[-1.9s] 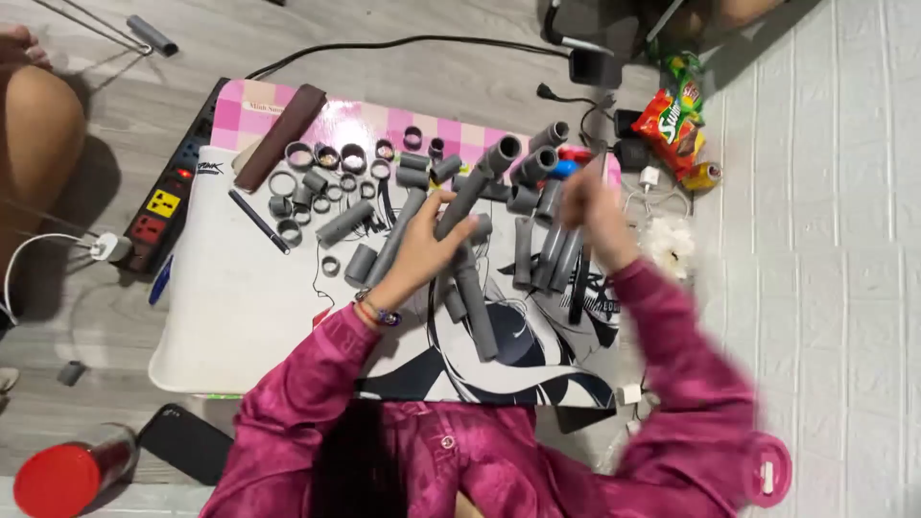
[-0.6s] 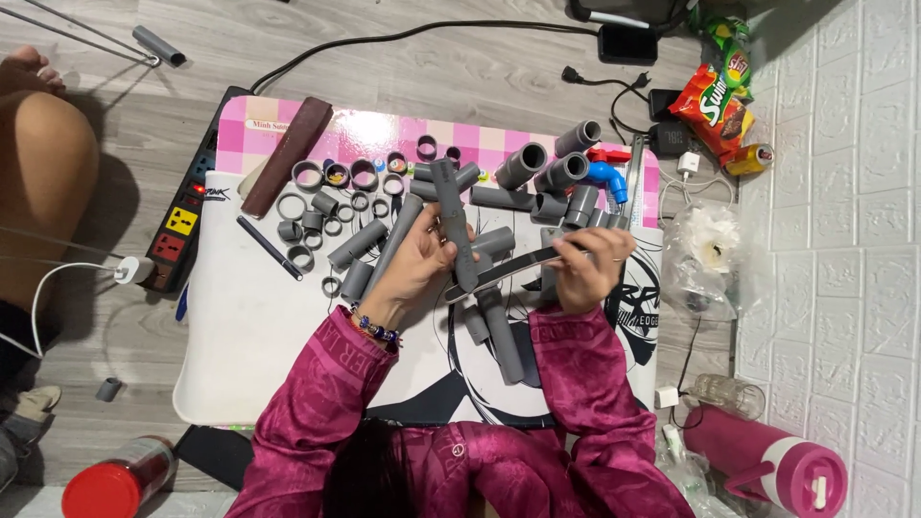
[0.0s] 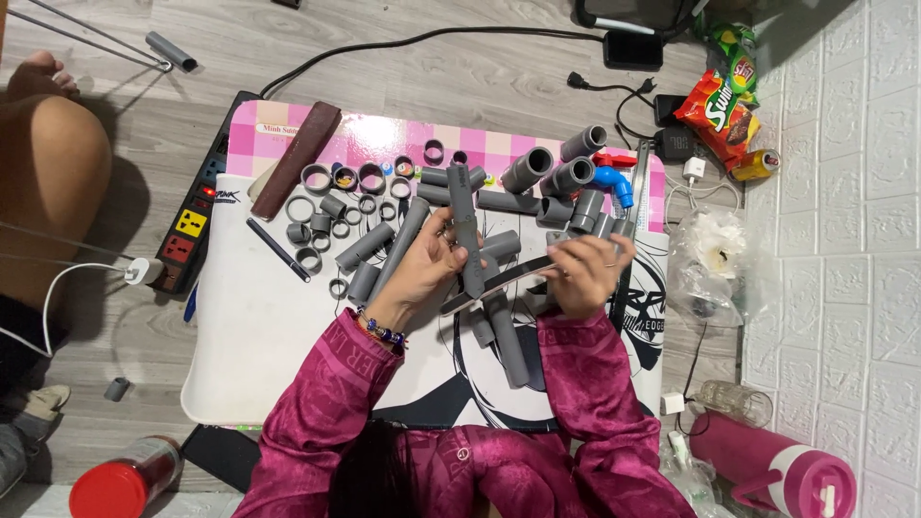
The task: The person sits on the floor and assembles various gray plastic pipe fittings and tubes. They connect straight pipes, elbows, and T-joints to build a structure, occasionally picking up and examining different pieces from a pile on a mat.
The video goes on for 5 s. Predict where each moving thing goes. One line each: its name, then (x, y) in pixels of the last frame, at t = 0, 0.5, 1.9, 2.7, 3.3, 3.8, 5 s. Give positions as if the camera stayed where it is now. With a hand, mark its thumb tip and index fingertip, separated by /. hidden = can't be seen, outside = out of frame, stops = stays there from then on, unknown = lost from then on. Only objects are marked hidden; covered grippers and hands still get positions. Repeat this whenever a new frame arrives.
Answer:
gray pipe with angled tip: (465, 229) (464, 231) (474, 237) (351, 229) hidden hidden (467, 222)
black nail file: (504, 281) (511, 277) (510, 279) (536, 245) (539, 229) (527, 234) (474, 292)
left hand: (466, 249)/(463, 209) (467, 255)/(463, 212) (480, 264)/(477, 218) (341, 234)/(348, 203) unknown
right hand: (538, 269)/(546, 247) (540, 263)/(551, 240) (535, 265)/(546, 239) (559, 273)/(552, 265) (562, 261)/(554, 260) (555, 263)/(548, 264) (519, 268)/(512, 265)

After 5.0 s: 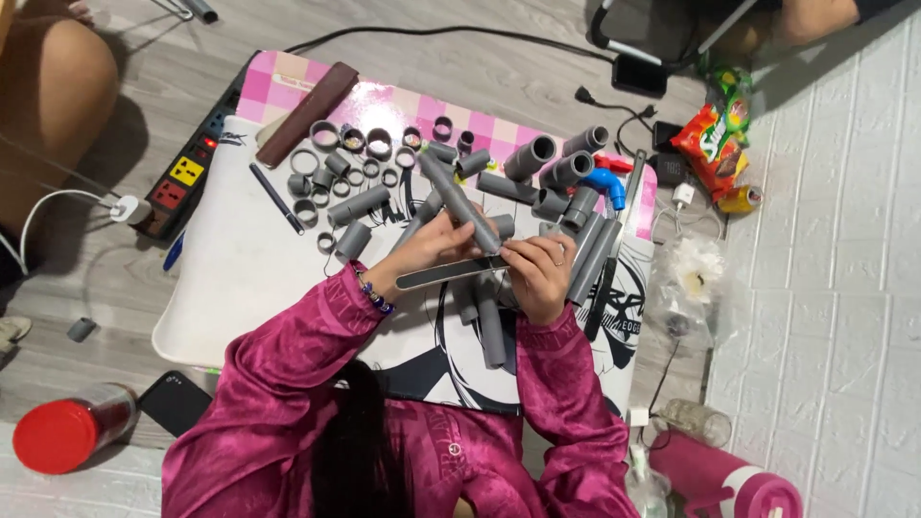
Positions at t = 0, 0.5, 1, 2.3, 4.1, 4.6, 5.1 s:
gray pipe with angled tip: (459, 203) (472, 206) (477, 213) (470, 222) hidden hidden hidden
black nail file: (458, 269) (476, 281) (471, 287) (478, 291) (489, 225) stops
left hand: (468, 224)/(478, 212) (482, 242)/(491, 225) (484, 254)/(495, 230) (480, 258)/(486, 242) unknown
right hand: (503, 252)/(497, 249) (524, 256)/(525, 244) (514, 267)/(523, 250) (512, 274)/(534, 253) (504, 258)/(525, 273) stops

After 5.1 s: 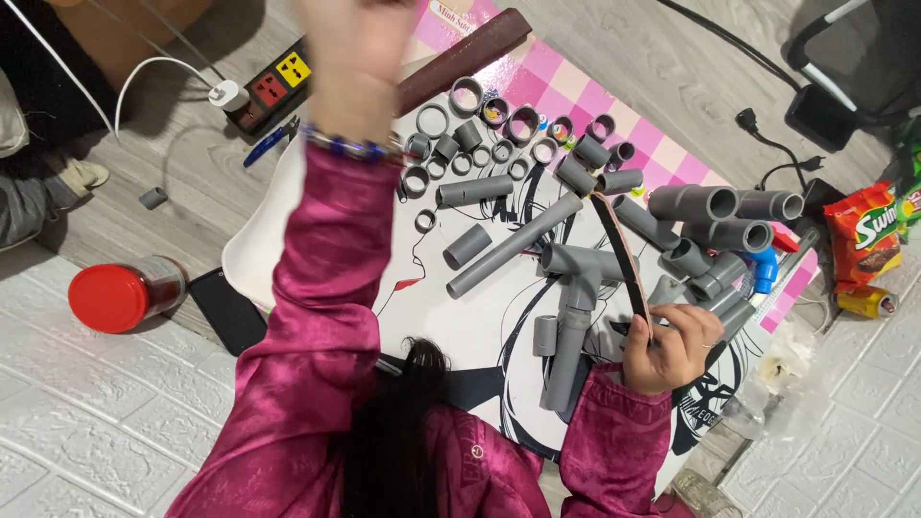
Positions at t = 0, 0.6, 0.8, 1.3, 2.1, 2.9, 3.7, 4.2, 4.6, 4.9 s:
gray pipe with angled tip: hidden (683, 134) (636, 54) (609, 66) (601, 114) (576, 78) (700, 27) (630, 37) (582, 185) (551, 280)
black nail file: (625, 263) (629, 270) (622, 269) (613, 253) (604, 253) (602, 252) (614, 245) (655, 256) (642, 292) (640, 285)
left hand: outside (630, 148)/(618, 144) (647, 93)/(635, 47) (679, 136)/(666, 137) (668, 108)/(659, 88) (636, 67)/(620, 63) (749, 29)/(723, 50) (682, 40)/(664, 60) (616, 339)/(595, 338) (603, 418)/(584, 403)
right hand: (633, 312)/(641, 326) (638, 316)/(642, 339) (637, 318)/(643, 338) (638, 308)/(643, 326) (631, 305)/(639, 324) (628, 302)/(637, 319) (639, 300)/(648, 319) (674, 316)/(675, 337) (682, 348)/(672, 349) (554, 306)/(558, 281)

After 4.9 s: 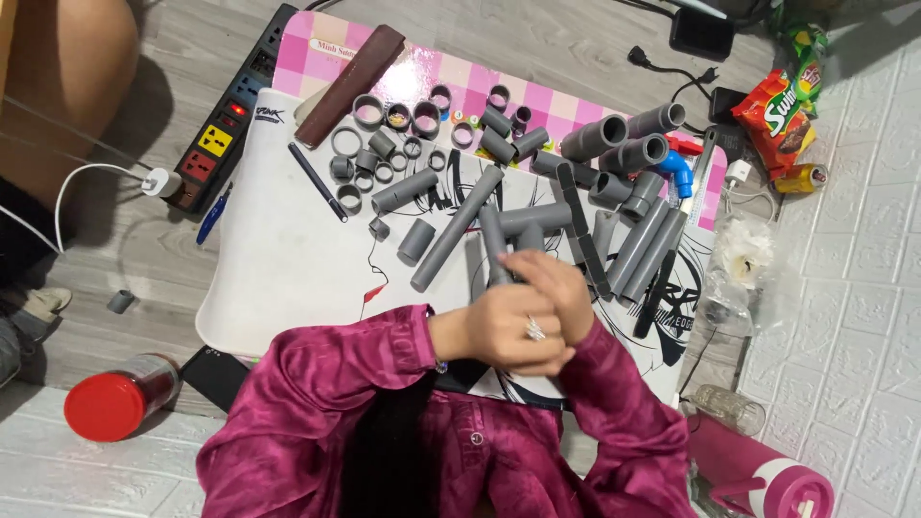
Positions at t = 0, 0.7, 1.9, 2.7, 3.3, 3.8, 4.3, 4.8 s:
gray pipe with angled tip: (495, 248) (471, 81) (470, 95) (455, 113) (501, 93) (504, 94) (445, 118) (436, 127)
gray pipe ring: hidden hidden hidden hidden hidden (429, 148) (431, 126) (413, 134)
left hand: (572, 349)/(555, 343) (524, 266)/(530, 246) (511, 227)/(516, 217) (505, 215)/(509, 207) (431, 184)/(425, 138) (436, 161)/(437, 114) (455, 139)/(422, 71) (420, 143)/(393, 84)
right hand: (510, 272)/(505, 249) (461, 83)/(470, 67) (467, 75)/(475, 94) (445, 92)/(462, 110) (500, 67)/(508, 71) (512, 75)/(555, 33) (483, 79)/(478, 79) (486, 110)/(483, 92)

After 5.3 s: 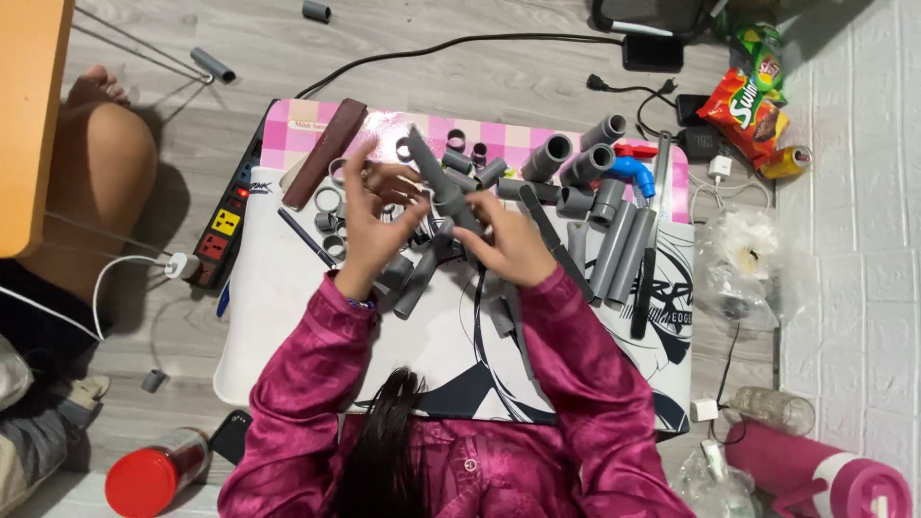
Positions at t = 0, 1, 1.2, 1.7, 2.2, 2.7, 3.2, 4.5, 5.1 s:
gray pipe with angled tip: (446, 190) (602, 198) (735, 203) (710, 194) (703, 193) (697, 193) (615, 185) (646, 199) (665, 200)
thick gray pipe with coupling: (547, 158) (550, 137) (543, 153) (546, 150) (554, 148) stops
gray pipe ring: (449, 196) (605, 209) (730, 211) (704, 203) (698, 201) (694, 201) (617, 193) (639, 213) (661, 213)
left hand: (431, 202)/(370, 137) (572, 143)/(542, 94) (567, 162)/(553, 117) (571, 156)/(569, 122) (578, 156)/(579, 119) (573, 156)/(576, 119) (572, 158)/(576, 121) (571, 165)/(560, 106) (571, 159)/(559, 119)
right hand: (457, 233)/(465, 202) (606, 234)/(615, 217) (720, 237)/(712, 232) (698, 232)/(690, 228) (693, 231)/(687, 227) (689, 231)/(683, 222) (615, 222)/(628, 206) (624, 243)/(644, 251) (642, 248)/(664, 250)

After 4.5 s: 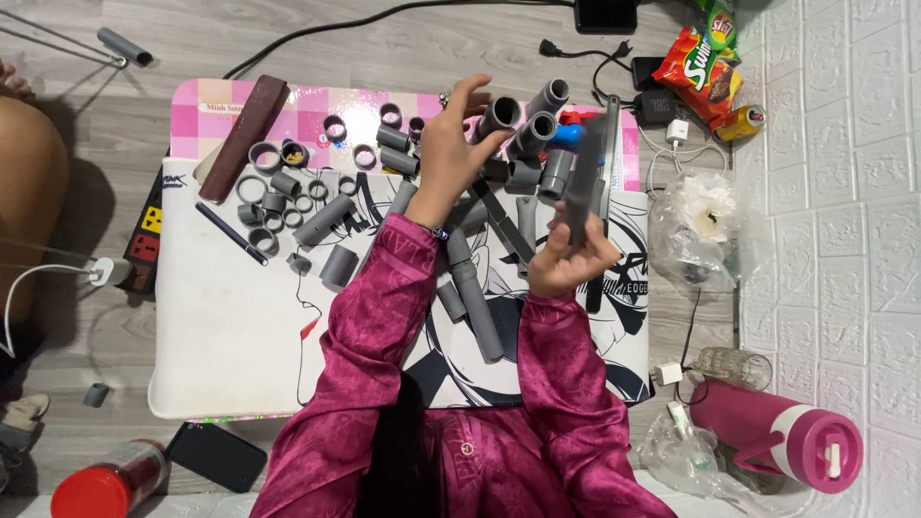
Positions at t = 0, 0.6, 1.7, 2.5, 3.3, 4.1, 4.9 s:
gray pipe with angled tip: (586, 176) (604, 176) (531, 151) (603, 187) (544, 148) (600, 188) (582, 122)
gray pipe ring: (580, 191) (600, 190) (535, 162) hidden hidden hidden hidden
left hand: (509, 142)/(488, 78) (508, 136)/(488, 93) (507, 133)/(493, 99) (509, 136)/(492, 101) (508, 137)/(501, 96) stops
right hand: (566, 225)/(588, 231) (584, 229)/(607, 229) (532, 196)/(549, 188) (580, 229)/(604, 233) (556, 190)/(573, 166) (576, 218)/(596, 197) (561, 190)/(566, 149)

